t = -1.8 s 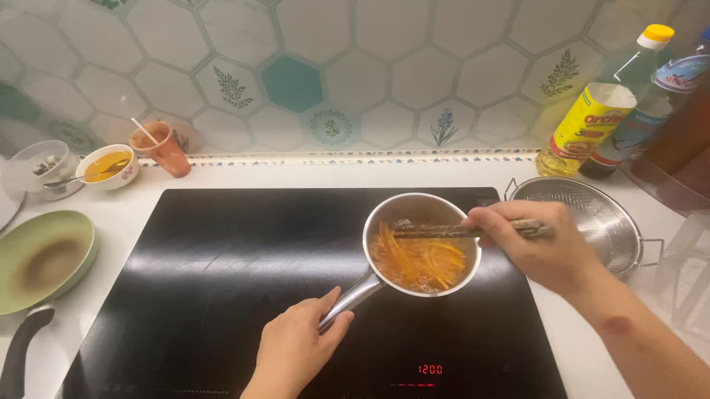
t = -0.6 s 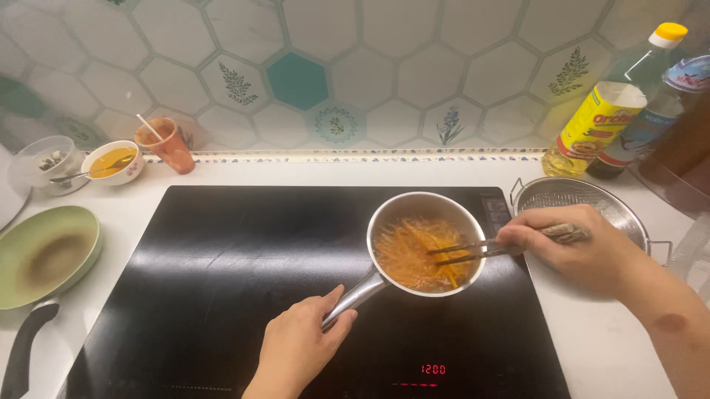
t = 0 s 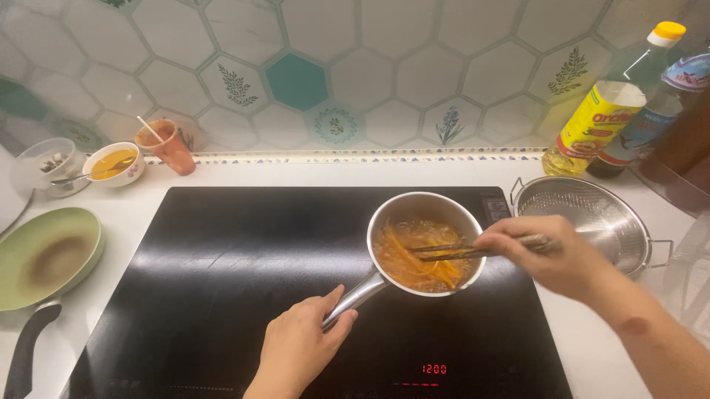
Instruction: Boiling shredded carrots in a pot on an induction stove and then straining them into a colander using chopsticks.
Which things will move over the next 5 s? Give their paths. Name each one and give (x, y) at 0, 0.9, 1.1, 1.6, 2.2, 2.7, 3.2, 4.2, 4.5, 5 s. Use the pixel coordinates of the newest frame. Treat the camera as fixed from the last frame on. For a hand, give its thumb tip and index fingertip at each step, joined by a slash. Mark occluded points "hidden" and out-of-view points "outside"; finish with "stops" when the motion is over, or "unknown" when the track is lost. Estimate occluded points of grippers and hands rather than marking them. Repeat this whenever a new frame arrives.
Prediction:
pair of patterned chopsticks: (479, 249) (517, 226) (509, 238) (490, 259) (505, 237) (513, 230) (507, 245) (476, 254) (516, 238) (520, 240)
right hand: (489, 245)/(480, 244) (543, 195)/(522, 204) (516, 212)/(498, 222) (484, 235)/(479, 252) (564, 189)/(525, 227) (532, 201)/(517, 222) (527, 214)/(511, 231) (488, 238)/(479, 247) (532, 211)/(519, 222) (531, 216)/(518, 230)

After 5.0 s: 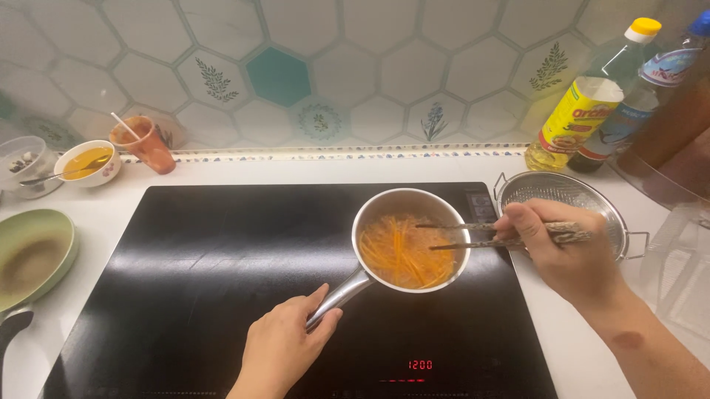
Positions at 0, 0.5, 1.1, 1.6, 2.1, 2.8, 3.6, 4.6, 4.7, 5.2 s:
pair of patterned chopsticks: (501, 235) (505, 236) (499, 242) (496, 230) (477, 232) (478, 235) (468, 252) (478, 241) (479, 244) (444, 253)
right hand: (511, 211)/(500, 225) (519, 207)/(507, 226) (511, 226)/(504, 232) (505, 211)/(497, 219) (484, 217)/(477, 220) (481, 231)/(484, 230) (465, 232)/(457, 241) (470, 231)/(473, 230) (473, 228)/(478, 231) (449, 234)/(440, 243)

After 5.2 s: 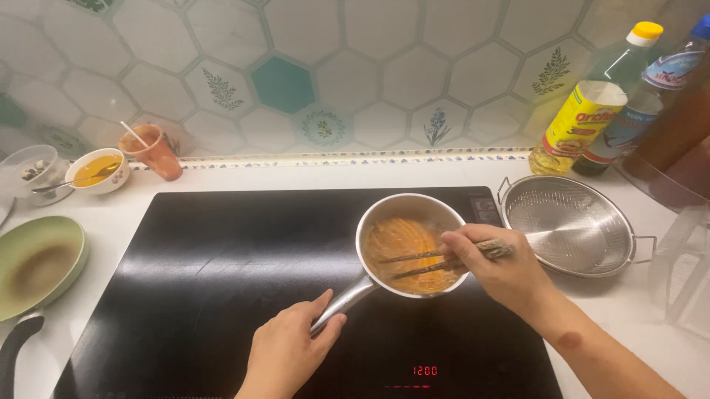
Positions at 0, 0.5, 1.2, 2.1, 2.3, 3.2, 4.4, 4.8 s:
pair of patterned chopsticks: (448, 258) (475, 231) (489, 240) (484, 245) (470, 254) (484, 225) (477, 234) (472, 244)
right hand: (452, 239)/(444, 248) (480, 210)/(472, 218) (494, 222)/(485, 229) (470, 217)/(480, 236) (461, 224)/(462, 242) (479, 211)/(481, 218) (480, 222)/(476, 225) (482, 226)/(472, 231)

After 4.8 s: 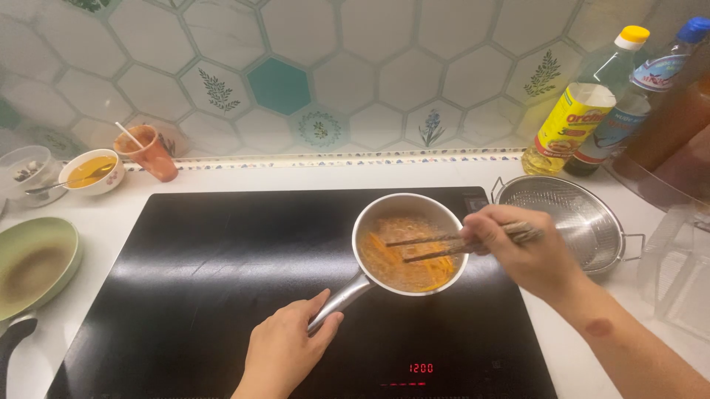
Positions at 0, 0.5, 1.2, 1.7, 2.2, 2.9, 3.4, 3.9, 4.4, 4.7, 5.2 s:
pair of patterned chopsticks: (466, 242) (461, 246) (476, 252) (488, 254) (488, 244) (469, 253) (465, 252) (480, 239) (485, 233) (491, 230) (481, 247)
right hand: (476, 224)/(466, 229) (464, 234)/(461, 240) (480, 225)/(469, 236) (499, 232)/(488, 240) (490, 230)/(486, 237) (470, 236)/(460, 238) (475, 225)/(465, 245) (536, 195)/(504, 226) (501, 212)/(488, 226) (504, 211)/(491, 220) (497, 223)/(478, 231)

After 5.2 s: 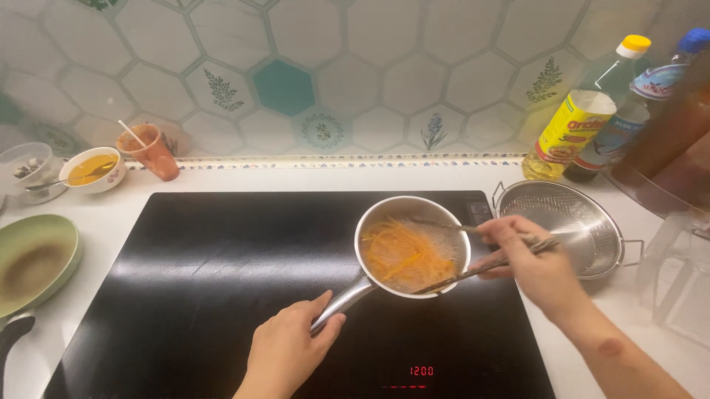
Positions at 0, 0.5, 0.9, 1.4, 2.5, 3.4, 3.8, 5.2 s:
pair of patterned chopsticks: (484, 249) (456, 264) (483, 238) (502, 227) (476, 247) (482, 254) (476, 251) (490, 255)
right hand: (500, 226)/(481, 234) (447, 255)/(456, 265) (528, 194)/(499, 228) (543, 189)/(512, 217) (475, 242)/(476, 243) (494, 230)/(482, 242) (480, 230)/(477, 243) (492, 231)/(489, 249)

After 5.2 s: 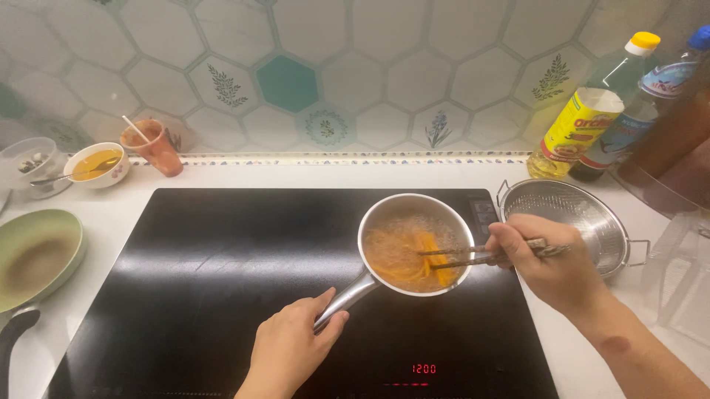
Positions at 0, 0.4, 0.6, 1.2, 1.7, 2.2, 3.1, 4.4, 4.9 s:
pair of patterned chopsticks: (495, 254) (457, 265) (483, 246) (471, 253) (502, 248) (478, 241) (509, 224) (487, 234) (496, 237)
right hand: (497, 229)/(494, 247) (458, 257)/(459, 261) (494, 230)/(486, 237) (477, 239)/(473, 249) (511, 228)/(504, 239) (480, 228)/(479, 236) (511, 208)/(514, 219) (496, 215)/(493, 230) (505, 218)/(501, 234)

